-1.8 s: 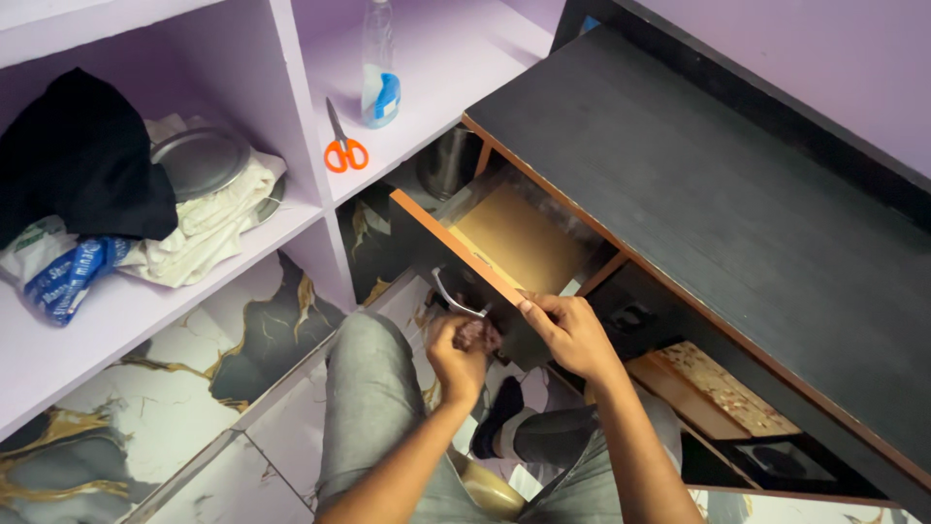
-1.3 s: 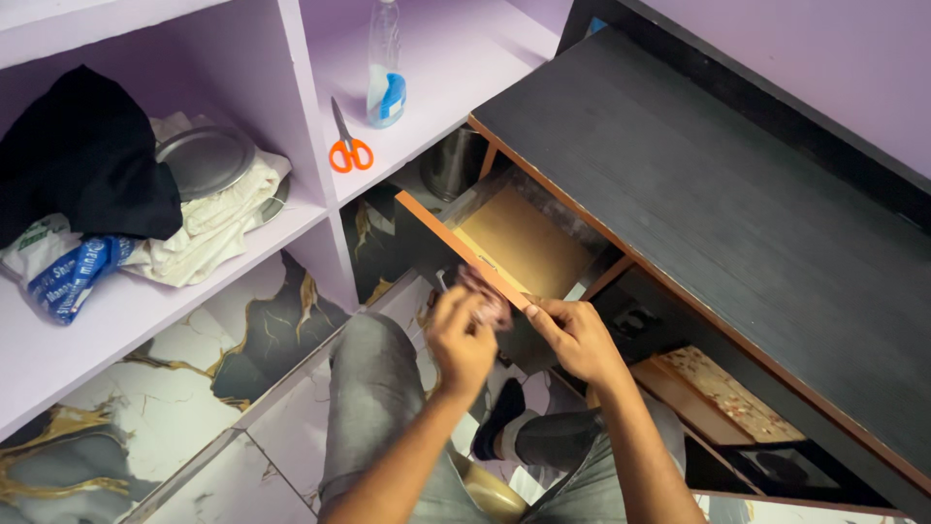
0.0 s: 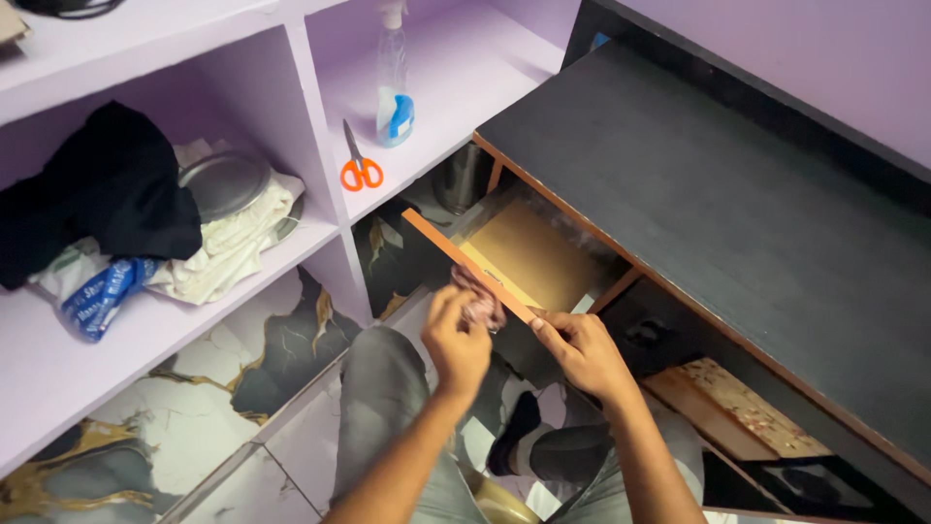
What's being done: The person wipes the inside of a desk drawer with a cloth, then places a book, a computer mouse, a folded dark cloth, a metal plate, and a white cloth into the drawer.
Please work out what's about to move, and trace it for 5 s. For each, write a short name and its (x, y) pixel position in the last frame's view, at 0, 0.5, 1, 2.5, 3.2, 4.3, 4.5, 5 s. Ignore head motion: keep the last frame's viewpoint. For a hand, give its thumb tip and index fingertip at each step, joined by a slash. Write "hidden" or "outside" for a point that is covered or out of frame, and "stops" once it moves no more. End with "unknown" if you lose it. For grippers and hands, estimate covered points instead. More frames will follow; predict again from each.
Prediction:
pink patterned cloth: (479, 301) (474, 302) (491, 318) (523, 320) (546, 323) (581, 364) (564, 352) (580, 379)
desk drawer with orange-edged front: (509, 266) (509, 269) (512, 266) (519, 274) (515, 266) (544, 261) (540, 259) (553, 265)
left hand: (476, 314)/(471, 294) (470, 308)/(467, 290) (482, 329)/(484, 308) (519, 328)/(527, 298) (471, 267)/(472, 256) (521, 271)/(524, 269) (567, 309)/(558, 309) (586, 358)/(586, 332)
right hand: (534, 325)/(533, 315) (536, 327)/(534, 320) (536, 324)/(535, 326) (541, 337)/(546, 271) (566, 339)/(575, 330) (613, 382)/(597, 340) (594, 376)/(582, 337) (582, 392)/(581, 368)

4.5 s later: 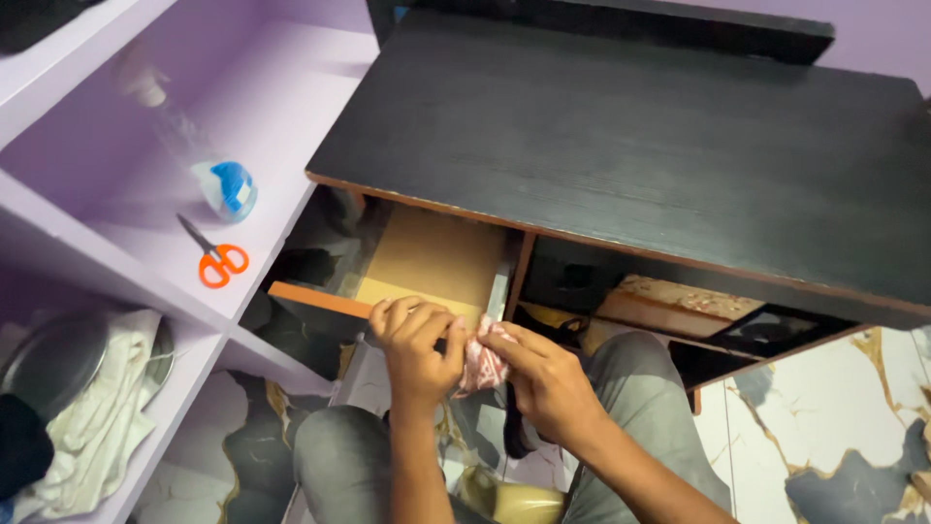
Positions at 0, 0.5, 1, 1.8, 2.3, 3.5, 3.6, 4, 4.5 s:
pink patterned cloth: (482, 361) (513, 372) (506, 362) (507, 326) (508, 330) (497, 316) (498, 301) (495, 312) (497, 292)
left hand: (463, 320)/(455, 323) (500, 362)/(490, 335) (507, 366)/(492, 342) (510, 368)/(491, 340) (512, 369)/(493, 343) stops
right hand: (520, 368)/(491, 339) (520, 383)/(509, 360) (515, 349)/(508, 346) (502, 333)/(497, 322) (511, 343)/(503, 331) (516, 338)/(494, 315) (514, 306)/(498, 284) (516, 329)/(489, 309) (501, 308)/(485, 286)

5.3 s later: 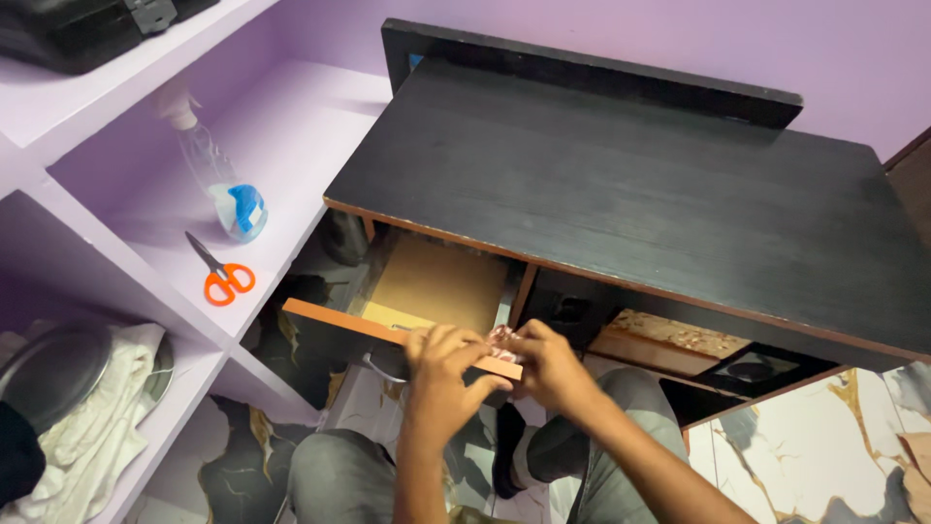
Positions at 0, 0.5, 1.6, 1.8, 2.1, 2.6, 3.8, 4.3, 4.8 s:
pink patterned cloth: (503, 345) (454, 361) (471, 370) (457, 366) (424, 357) (442, 363) (452, 366) (486, 377) (371, 346)
desk drawer with orange-edged front: (428, 303) (411, 303) (408, 305) (409, 303) (410, 304) (421, 306) (421, 304) (411, 313) (411, 313)
left hand: (511, 385)/(490, 350) (432, 358)/(412, 322) (428, 355)/(412, 327) (425, 354)/(413, 327) (423, 353)/(413, 330) (426, 356)/(416, 330) (430, 359)/(416, 334) (403, 354)/(356, 312) (345, 335)/(270, 317)
right hand: (509, 372)/(496, 342) (463, 376)/(449, 336) (472, 382)/(462, 343) (467, 377)/(451, 341) (438, 374)/(427, 338) (441, 376)/(445, 352) (454, 381)/(458, 354) (501, 394)/(480, 349) (383, 351)/(368, 327)

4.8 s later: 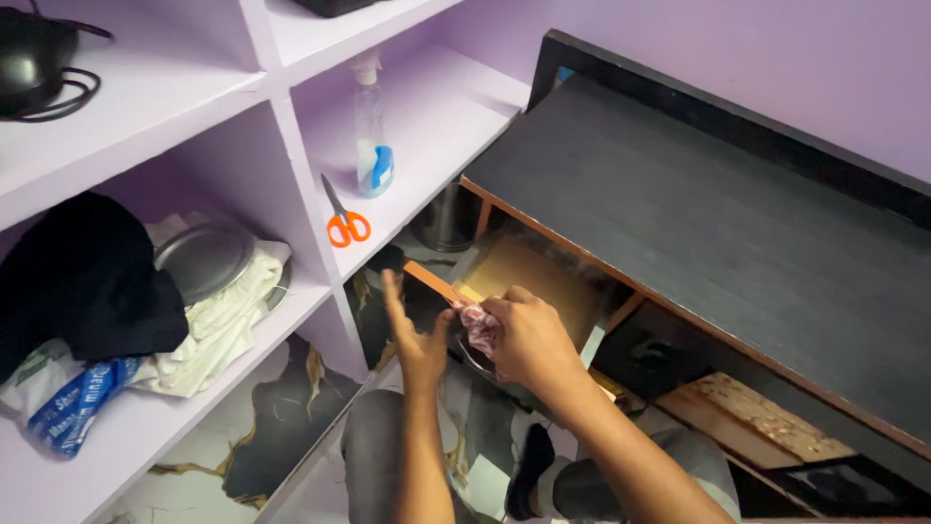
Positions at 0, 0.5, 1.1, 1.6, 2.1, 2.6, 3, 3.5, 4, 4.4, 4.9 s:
pink patterned cloth: (479, 326) (417, 289) (558, 384) (505, 353) (579, 393) (605, 362) (595, 329) (602, 327) (600, 336) (582, 370) (579, 362)
desk drawer with orange-edged front: (516, 309) (526, 311) (513, 309) (516, 317) (536, 310) stops
left hand: (454, 310)/(390, 274) (438, 308)/(405, 274) (443, 309)/(399, 277) (471, 313)/(392, 282) (533, 331)/(523, 307) (545, 333)/(545, 335) (543, 335)/(544, 335) stops
right hand: (489, 334)/(481, 308) (426, 295)/(434, 286) (558, 389)/(551, 368) (508, 376)/(518, 343) (577, 417)/(585, 379) (625, 373)/(610, 345) (596, 344)/(597, 322) (613, 326)/(609, 313) (605, 343)/(604, 320) (597, 397)/(582, 369) (600, 390)/(580, 351)

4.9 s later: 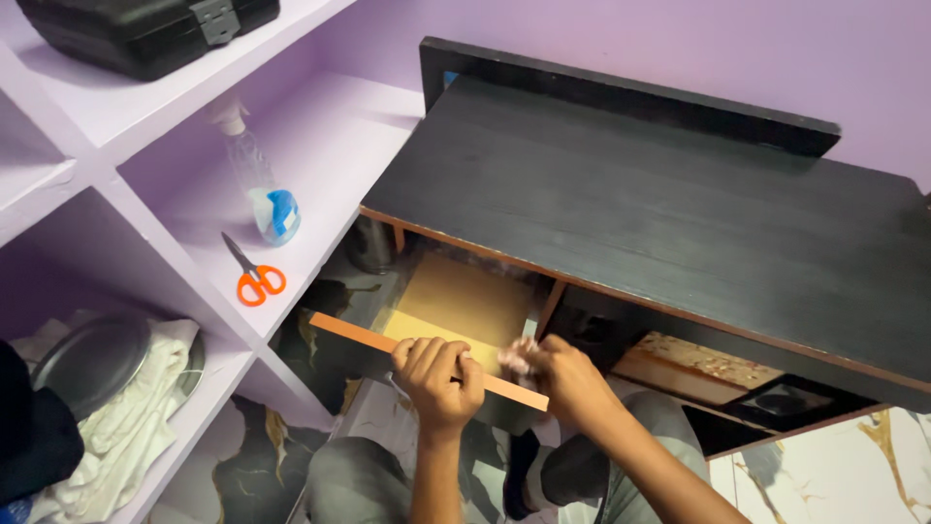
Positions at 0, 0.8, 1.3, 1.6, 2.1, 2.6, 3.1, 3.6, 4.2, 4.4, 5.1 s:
pink patterned cloth: (518, 360) (429, 302) (442, 293) (425, 285) (413, 310) (444, 300) (464, 307) (484, 300) (485, 338) (492, 319) (440, 302)
left hand: (463, 353)/(466, 352) (460, 351)/(461, 353) (461, 350)/(462, 354) (461, 352)/(461, 350) (462, 353)/(460, 350) (461, 355)/(462, 346) (461, 355)/(461, 347) (462, 357)/(460, 349) (462, 355)/(463, 347) (446, 353)/(438, 335) (393, 330)/(313, 312)
right hand: (543, 382)/(517, 349) (443, 315)/(431, 308) (451, 292)/(431, 276) (438, 304)/(412, 292) (426, 321)/(412, 318) (444, 308)/(442, 314) (469, 316)/(456, 313) (483, 310)/(487, 305) (501, 333)/(475, 332) (499, 329)/(499, 316) (445, 294)/(434, 280)

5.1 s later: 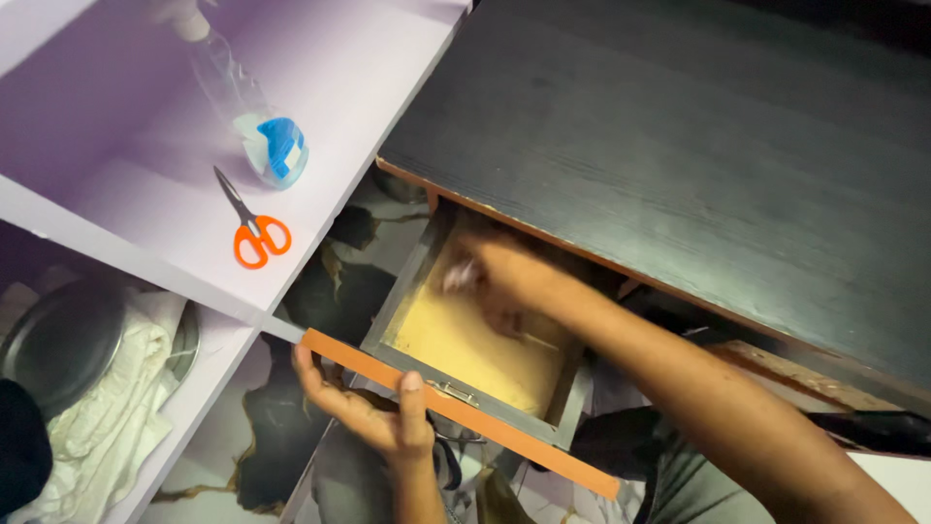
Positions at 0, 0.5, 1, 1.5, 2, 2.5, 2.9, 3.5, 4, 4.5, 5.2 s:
pink patterned cloth: (473, 284) (433, 304) (445, 331) (499, 343) (513, 370) (506, 316) (494, 319) (473, 262) (462, 306) (494, 303) (496, 313)
desk drawer with orange-edged front: (477, 346) (477, 317) (473, 308) (468, 306) (470, 308) (469, 311) (471, 314) (466, 318) (468, 318) (467, 324) (468, 329)
left hand: (407, 377)/(300, 345) (407, 361)/(299, 332) (399, 351)/(292, 335) (397, 349)/(289, 338) (393, 354)/(287, 341) (399, 360)/(290, 338) (400, 365)/(293, 342) (401, 362)/(290, 342) (403, 369)/(289, 343) stops
right hand: (480, 277)/(466, 253) (458, 317)/(431, 306) (455, 339)/(439, 348) (504, 363)/(497, 365) (500, 383)/(511, 369) (521, 354)/(512, 345) (518, 333)/(511, 337) (503, 281)/(481, 266) (470, 303)/(457, 301) (505, 293)/(496, 293) (516, 326)/(499, 313)

